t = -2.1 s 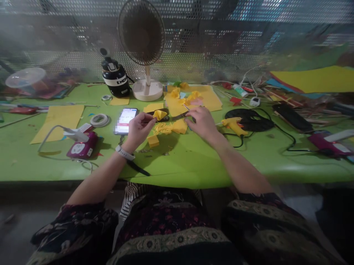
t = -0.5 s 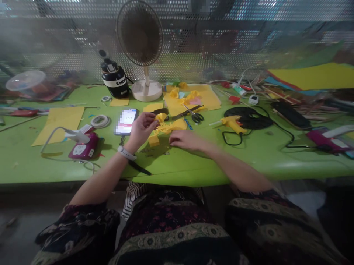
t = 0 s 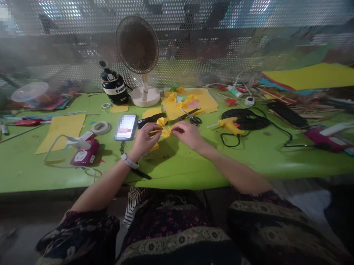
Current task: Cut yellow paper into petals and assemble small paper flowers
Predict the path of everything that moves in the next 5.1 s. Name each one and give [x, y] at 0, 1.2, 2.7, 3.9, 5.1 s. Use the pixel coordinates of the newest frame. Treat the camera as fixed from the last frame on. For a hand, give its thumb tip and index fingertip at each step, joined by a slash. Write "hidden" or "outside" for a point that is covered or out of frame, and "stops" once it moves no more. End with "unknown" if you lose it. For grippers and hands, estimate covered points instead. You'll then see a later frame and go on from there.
small yellow paper flower: [162, 122] [166, 126] [169, 127] stops
left hand: [161, 133]/[162, 130] [164, 134]/[164, 134] [166, 139]/[170, 134] [167, 141]/[173, 136] [167, 141]/[171, 139]

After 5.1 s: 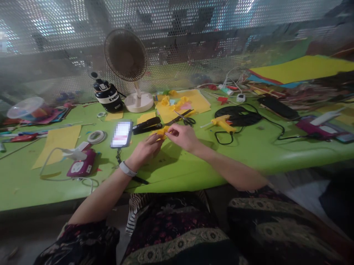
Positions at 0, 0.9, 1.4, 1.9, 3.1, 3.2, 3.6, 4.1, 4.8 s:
small yellow paper flower: [163, 132] [160, 132] [159, 133] [157, 135] stops
left hand: [161, 145]/[166, 142] [158, 142]/[156, 141] [158, 139]/[154, 132] [158, 137]/[154, 134] [157, 138]/[157, 136] [157, 138]/[158, 137] [157, 140]/[156, 136] [157, 138]/[154, 135] [158, 139]/[154, 131]

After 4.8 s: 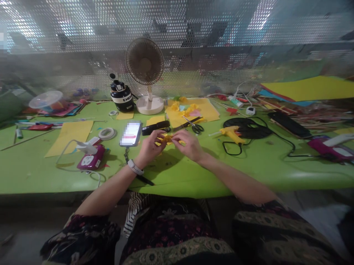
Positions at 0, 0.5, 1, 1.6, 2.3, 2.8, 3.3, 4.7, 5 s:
small yellow paper flower: [167, 138] [168, 138] [167, 137] [167, 136] [188, 112] stops
left hand: [167, 142]/[164, 134] [167, 141]/[165, 133] [168, 141]/[166, 134] [167, 141]/[165, 134] [160, 135]/[160, 130] [157, 137]/[156, 134] [156, 158]/[156, 147] [160, 140]/[159, 144] [162, 141]/[161, 143]
right hand: [172, 140]/[171, 142] [173, 139]/[172, 142] [172, 140]/[171, 142] [172, 142]/[169, 143] [188, 114]/[187, 117] [186, 117]/[185, 115] [172, 141]/[168, 140] [159, 123]/[161, 119] [158, 125]/[161, 121]

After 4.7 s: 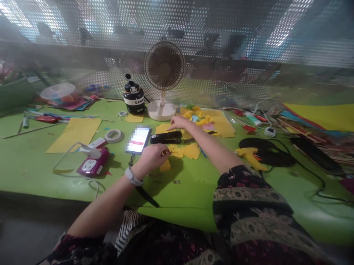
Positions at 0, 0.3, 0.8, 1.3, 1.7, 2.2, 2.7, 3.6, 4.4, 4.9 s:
yellow paper square: [165, 128] [165, 127] [172, 117] [169, 149] [174, 151] [174, 150] [175, 153] [177, 153] stops
left hand: [169, 152]/[168, 155] [171, 153]/[170, 155] [168, 141]/[166, 134] [172, 143]/[171, 145] [174, 148]/[174, 148] [174, 146]/[175, 146] [180, 156]/[180, 147] [179, 155]/[179, 145] stops
right hand: [168, 131]/[171, 126] [167, 132]/[170, 128] [170, 119]/[173, 117] [182, 144]/[176, 130] [183, 155]/[179, 152] [183, 151]/[183, 152] [182, 150]/[185, 152] [182, 151]/[185, 152] [184, 147]/[189, 147] [182, 150]/[191, 154]

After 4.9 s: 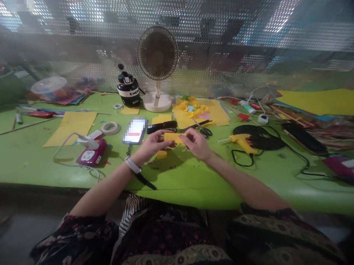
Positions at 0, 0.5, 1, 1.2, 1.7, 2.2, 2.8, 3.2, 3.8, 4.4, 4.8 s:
left hand: [174, 143]/[172, 135] [173, 142]/[172, 135] [173, 142]/[171, 134] [173, 142]/[170, 133] [169, 139]/[167, 129] [171, 137]/[167, 138] [171, 138]/[165, 139] [172, 140]/[167, 141] [174, 143]/[176, 141] [175, 142]/[177, 145] [176, 142]/[177, 144]
right hand: [177, 137]/[186, 141] [174, 142]/[178, 143] [175, 142]/[177, 142] [174, 143]/[177, 144] [173, 148]/[178, 149] [171, 146]/[173, 146] [178, 147]/[171, 146] [178, 146]/[172, 146] [177, 139]/[179, 140] stops

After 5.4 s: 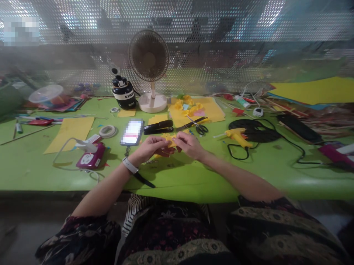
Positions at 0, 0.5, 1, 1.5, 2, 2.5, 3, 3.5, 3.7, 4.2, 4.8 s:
black-handled scissors: [199, 127] [199, 127] [199, 127] [199, 127] [198, 125] [198, 125] [192, 121] [176, 138] stops
yellow paper square: [169, 138] [169, 138] [169, 137] [169, 137] [165, 132] [158, 125] stops
left hand: [170, 142]/[170, 148] [171, 144]/[170, 150] [171, 140]/[167, 144] [170, 141]/[166, 143] [166, 135]/[162, 137] [159, 129]/[156, 131] [160, 129]/[158, 131] [161, 129]/[159, 132] stops
right hand: [171, 139]/[178, 145] [171, 139]/[178, 147] [169, 138]/[177, 145] [173, 133]/[178, 142] [201, 131]/[202, 129] [200, 131]/[203, 133] [189, 126]/[193, 124] [174, 146]/[177, 143] stops

